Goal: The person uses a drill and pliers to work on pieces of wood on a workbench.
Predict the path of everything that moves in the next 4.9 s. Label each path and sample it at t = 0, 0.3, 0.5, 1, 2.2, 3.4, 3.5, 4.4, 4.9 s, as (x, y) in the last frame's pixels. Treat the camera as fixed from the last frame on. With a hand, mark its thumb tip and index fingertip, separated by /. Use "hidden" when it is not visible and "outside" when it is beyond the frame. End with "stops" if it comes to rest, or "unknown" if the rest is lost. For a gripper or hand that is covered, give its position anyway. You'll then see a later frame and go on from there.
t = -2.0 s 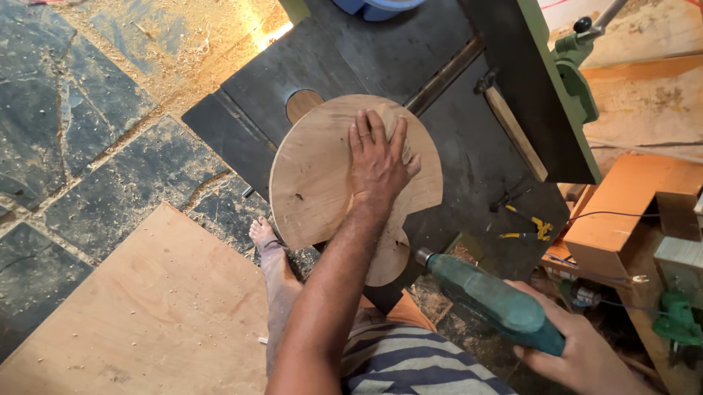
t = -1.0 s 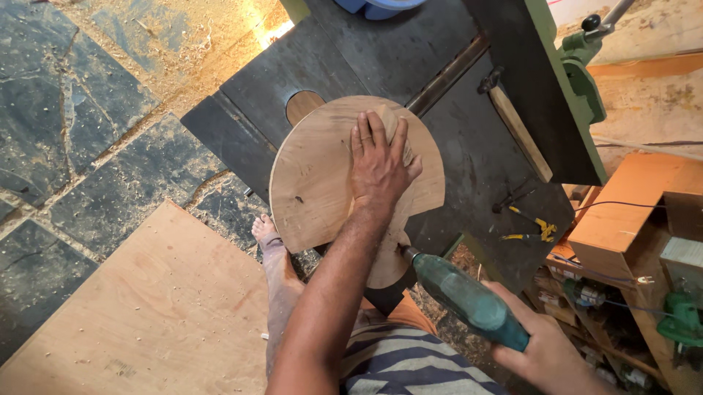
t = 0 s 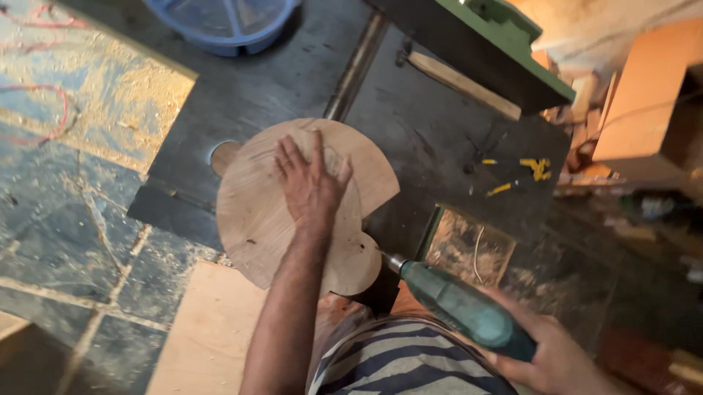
green electric drill: (464, 309) (462, 300) (460, 293) (444, 295) (411, 266) (555, 282) (547, 280) (429, 195) (413, 193)
lobed wooden cutout with pointed tip: (334, 219) (337, 221) (337, 223) (338, 220) (332, 212) (330, 223) (329, 222) (297, 209) (299, 228)
left hand: (349, 159)/(313, 129) (348, 160)/(312, 129) (349, 160)/(313, 130) (352, 159)/(317, 129) (350, 157)/(314, 126) (344, 161)/(307, 130) (342, 161)/(305, 130) (269, 275)/(249, 289) (299, 294)/(294, 278)
right hand: (489, 359)/(481, 286) (473, 369)/(462, 293) (465, 363)/(456, 283) (469, 362)/(458, 281) (442, 346)/(436, 270) (517, 321)/(523, 270) (518, 323)/(524, 274) (425, 233)/(434, 192) (426, 220)/(433, 183)

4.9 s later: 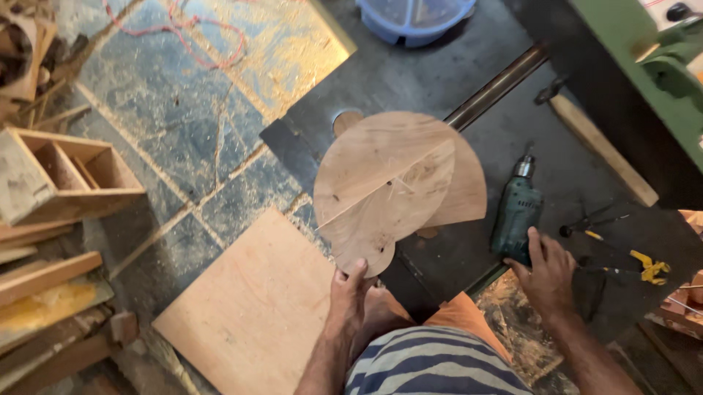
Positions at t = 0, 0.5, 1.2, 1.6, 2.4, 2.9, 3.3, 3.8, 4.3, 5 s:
green electric drill: (517, 216) (508, 217) (539, 211) (539, 211) (539, 211) (539, 211) (539, 211) (539, 211) (539, 211) (550, 225)
lobed wooden cutout with pointed tip: (389, 206) (381, 220) (387, 220) (412, 201) (403, 231) (400, 219) (418, 212) (401, 214) stops
left hand: (363, 259)/(362, 247) (349, 274)/(358, 254) (342, 262)/(344, 244) (339, 261)/(345, 255) (354, 240)/(370, 214) (352, 223)/(362, 198) (348, 222)/(391, 178) (369, 201)/(384, 205) (393, 183)/(380, 157) (400, 176)/(385, 153)
right hand: (506, 264)/(532, 230) (511, 266)/(536, 229) (390, 283)/(387, 278) (454, 261)/(467, 235) (556, 211)/(501, 204) (514, 257)/(502, 209) (472, 296)/(468, 285) (433, 270)/(425, 253) (467, 257)/(508, 220) (546, 262)/(594, 222)

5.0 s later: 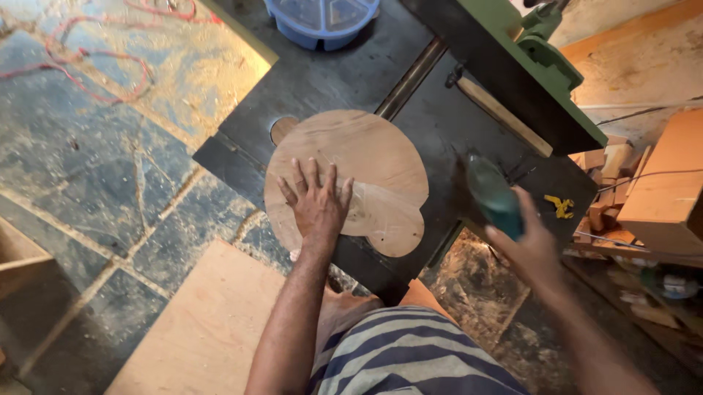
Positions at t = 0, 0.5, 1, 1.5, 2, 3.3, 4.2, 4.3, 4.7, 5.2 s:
green electric drill: (493, 197) (447, 273) (434, 267) (418, 270) (406, 253) (493, 235) (454, 290) (455, 291) (452, 292) (448, 268)
left hand: (350, 181)/(331, 161) (352, 181)/(335, 170) stops
right hand: (492, 231)/(520, 189) (495, 310)/(492, 291) (492, 304)/(486, 286) (476, 319)/(482, 266) (479, 310)/(477, 253) (532, 278)/(530, 257) (472, 357)/(472, 305) (473, 360)/(472, 306) (469, 359)/(469, 304) (453, 333)/(455, 276)

